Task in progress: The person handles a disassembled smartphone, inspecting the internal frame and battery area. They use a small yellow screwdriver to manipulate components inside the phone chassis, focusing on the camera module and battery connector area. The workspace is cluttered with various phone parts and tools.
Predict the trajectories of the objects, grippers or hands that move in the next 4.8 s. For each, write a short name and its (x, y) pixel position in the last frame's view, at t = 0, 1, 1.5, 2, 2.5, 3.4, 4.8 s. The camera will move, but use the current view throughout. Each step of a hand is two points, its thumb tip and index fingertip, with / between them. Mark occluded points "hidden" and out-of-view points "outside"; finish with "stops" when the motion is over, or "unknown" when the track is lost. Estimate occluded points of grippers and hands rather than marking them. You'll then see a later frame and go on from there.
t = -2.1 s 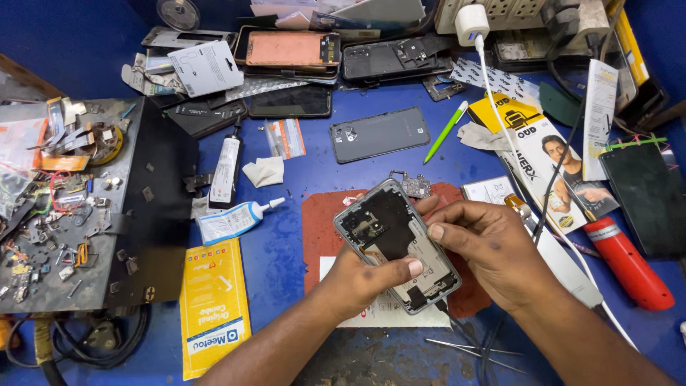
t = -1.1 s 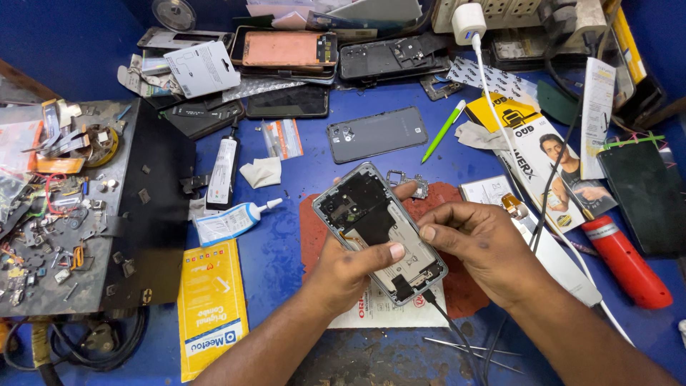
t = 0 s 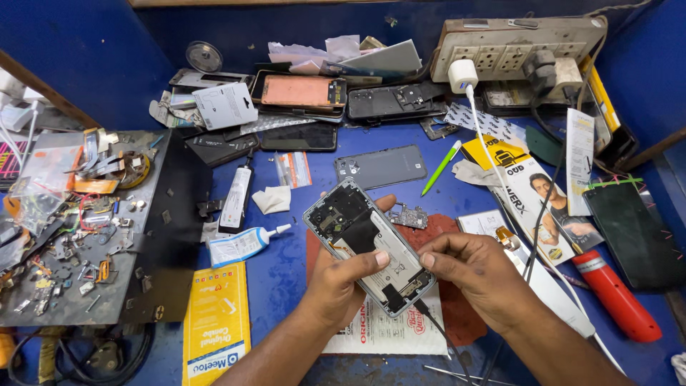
opened smartphone with Meetoo screen film: (370, 247) (363, 235) (390, 222) (377, 235) (363, 225) (370, 233) (370, 235)
black charging cable: (450, 345) (450, 345) (450, 345) (450, 345) (450, 345) (450, 345) (453, 367)
left hand: (382, 259)/(386, 203) (370, 226)/(349, 206) (376, 223)/(372, 212) (389, 239)/(361, 204) (377, 228)/(350, 197) (388, 234)/(359, 208) (366, 234)/(384, 215)
right hand: (428, 261)/(419, 260) (408, 283)/(415, 254) (434, 253)/(439, 232) (411, 276)/(418, 248) (427, 262)/(435, 251) (424, 266)/(428, 256) (434, 265)/(439, 253)

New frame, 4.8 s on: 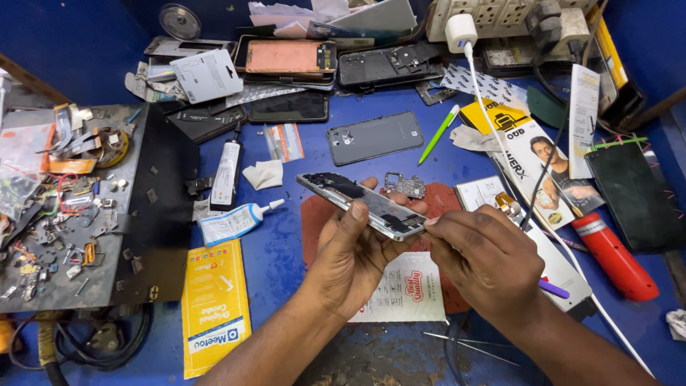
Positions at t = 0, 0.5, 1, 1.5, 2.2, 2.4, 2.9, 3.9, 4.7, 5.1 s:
opened smartphone with Meetoo screen film: (362, 205) (348, 198) (348, 201) (369, 211) (386, 186) (386, 188) (408, 195) (435, 181) (412, 199) (387, 219)
left hand: (357, 204)/(377, 183) (354, 196)/(353, 172) (372, 206)/(350, 171) (395, 218)/(360, 195) (382, 217)/(369, 189) (382, 218)/(372, 193) (398, 227)/(391, 204) (414, 241)/(397, 253) (394, 225)/(385, 224) (373, 224)/(339, 165)
right hand: (430, 234)/(435, 222) (435, 233)/(434, 207) (424, 233)/(443, 224) (415, 239)/(420, 221) (439, 212)/(436, 199) (439, 213)/(436, 202) (432, 216)/(425, 202) (441, 221)/(448, 187) (426, 240)/(428, 201) (422, 248)/(414, 216)

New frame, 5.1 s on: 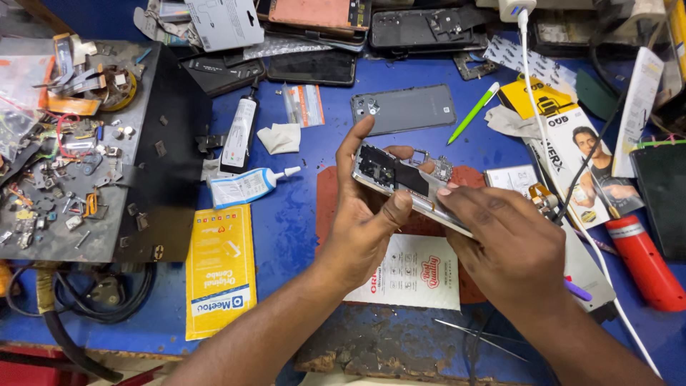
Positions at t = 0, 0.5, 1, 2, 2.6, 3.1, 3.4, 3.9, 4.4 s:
opened smartphone with Meetoo screen film: (416, 191) (413, 193) (412, 195) (406, 202) (400, 200) (414, 198) (409, 195) (411, 200) (423, 211)
left hand: (405, 196)/(365, 125) (406, 183)/(366, 145) (411, 181)/(373, 152) (398, 173)/(379, 159) (399, 181)/(373, 161) (403, 186)/(377, 166) (409, 178)/(378, 157) (407, 177)/(383, 156) (403, 175)/(382, 154)
right hand: (449, 224)/(448, 190) (446, 217)/(455, 208) (439, 218)/(450, 206) (438, 218)/(438, 203) (438, 222)/(440, 213) (411, 204)/(412, 195) (426, 210)/(430, 200) (444, 218)/(438, 202) (468, 206)/(470, 183)

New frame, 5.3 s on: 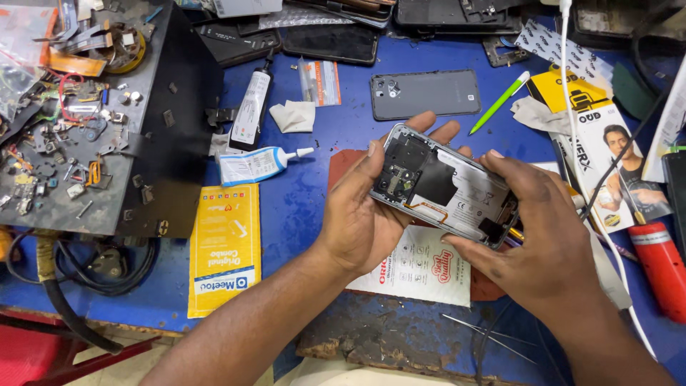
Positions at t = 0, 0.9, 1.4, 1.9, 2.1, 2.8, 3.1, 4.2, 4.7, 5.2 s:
opened smartphone with Meetoo screen film: (444, 187) (422, 181) (424, 185) (437, 191) (440, 194) (432, 190) (432, 189) (410, 260) (407, 265) (406, 265)
small SIM card tray: hidden hidden hidden hidden hidden hidden hidden (380, 174) (380, 174) (395, 162)
left hand: (370, 138)/(428, 117) (334, 133)/(396, 128) (341, 139)/(402, 135) (358, 145)/(418, 144) (362, 147)/(424, 146) (426, 182)/(429, 156) (433, 186)/(426, 154) (303, 85)/(311, 85) (376, 133)/(383, 124) (382, 162)/(389, 158)
right hand: (447, 244)/(495, 155) (458, 251)/(497, 161) (454, 250)/(492, 166) (452, 252)/(486, 169) (448, 252)/(483, 171) (440, 243)/(482, 169) (439, 242)/(475, 163) (431, 300)/(427, 228) (435, 309)/(426, 249) (432, 309)/(424, 248)

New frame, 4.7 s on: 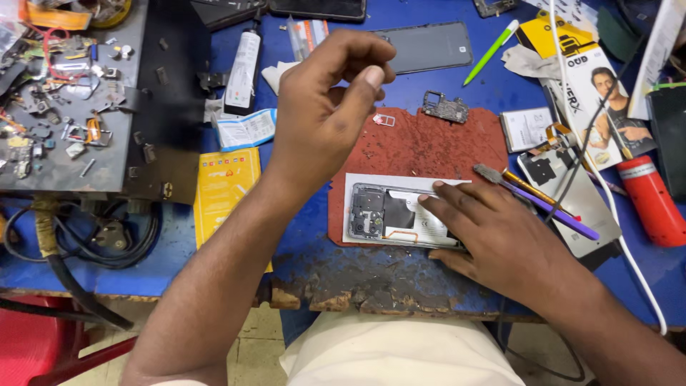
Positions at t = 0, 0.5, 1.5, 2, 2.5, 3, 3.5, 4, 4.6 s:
opened smartphone with Meetoo screen film: (407, 217) (406, 216) (410, 214) (410, 214) (410, 214) (406, 222) (443, 167) (473, 170) (461, 172)
small SIM card tray: (384, 119) (388, 120) (425, 156) (424, 156) (434, 150) hidden hidden hidden hidden
left hand: (378, 76)/(384, 66) (375, 120)/(382, 116) (428, 150)/(423, 131) (427, 152)/(429, 131) (431, 147)/(430, 130) (374, 74)/(371, 72) (348, 67)/(343, 69) (420, 143)/(409, 146) (406, 160)/(393, 155)
right hand: (436, 256)/(426, 198) (434, 255)/(424, 198) (443, 147)/(435, 136) (441, 152)/(430, 141) (443, 145)/(437, 132) (413, 263)/(398, 202) (461, 179)/(461, 134) (488, 168)/(481, 124) (480, 183)/(485, 126)

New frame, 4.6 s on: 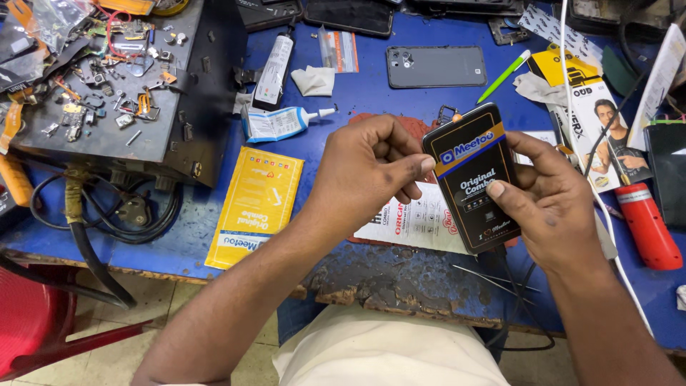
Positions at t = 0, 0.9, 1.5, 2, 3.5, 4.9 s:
opened smartphone with Meetoo screen film: (475, 179) (457, 197) (468, 194) (478, 194) (486, 201) (466, 212)
left hand: (430, 160)/(418, 154) (397, 172)/(399, 166) (408, 162)/(412, 161) (440, 204)/(440, 174) (470, 188)/(454, 166) (471, 199)/(462, 186)
right hand: (493, 190)/(500, 139) (474, 204)/(476, 152) (484, 205)/(488, 152) (495, 213)/(513, 164) (496, 223)/(539, 180) (482, 232)/(512, 187)

